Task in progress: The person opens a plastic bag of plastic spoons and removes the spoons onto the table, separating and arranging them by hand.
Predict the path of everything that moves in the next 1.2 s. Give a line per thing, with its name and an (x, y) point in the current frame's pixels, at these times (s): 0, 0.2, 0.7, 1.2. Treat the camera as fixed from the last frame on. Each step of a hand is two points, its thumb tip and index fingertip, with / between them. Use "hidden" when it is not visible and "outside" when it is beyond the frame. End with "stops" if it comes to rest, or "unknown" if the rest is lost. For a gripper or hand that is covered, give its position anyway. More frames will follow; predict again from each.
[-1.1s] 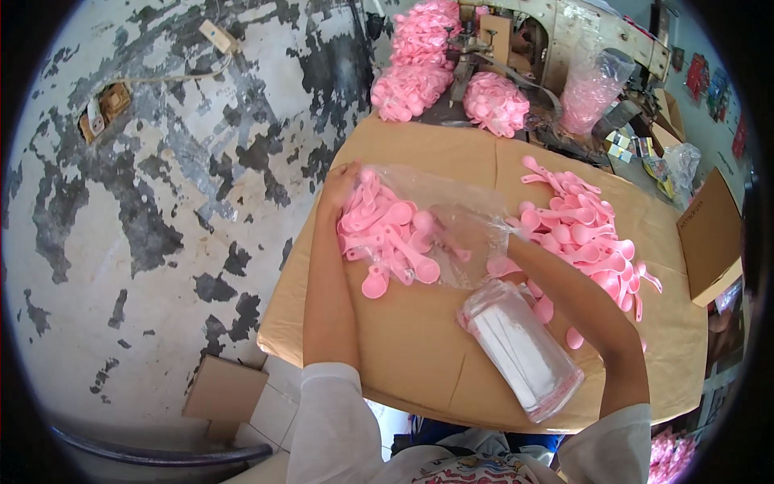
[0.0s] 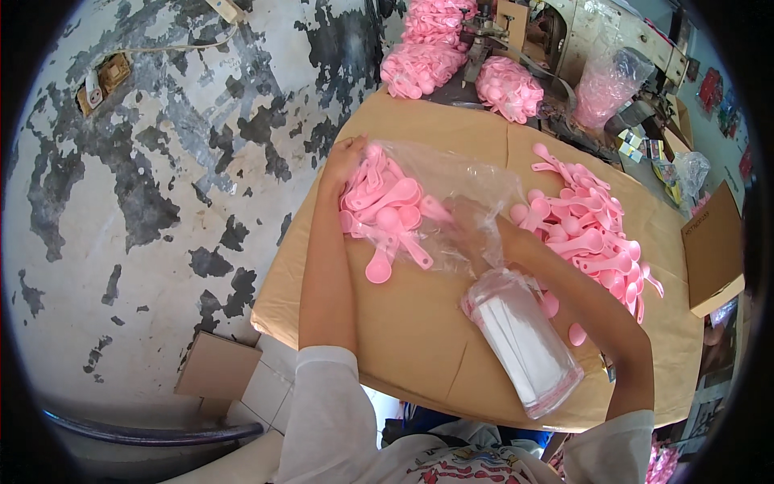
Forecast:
handful of pink plastic spoons: (443, 214) (498, 197) hidden hidden
handful of pink plastic spoons: hidden hidden (426, 199) (558, 195)
right hand: (461, 235)/(449, 210) (525, 221)/(519, 199) (458, 205)/(444, 192) (569, 204)/(548, 180)

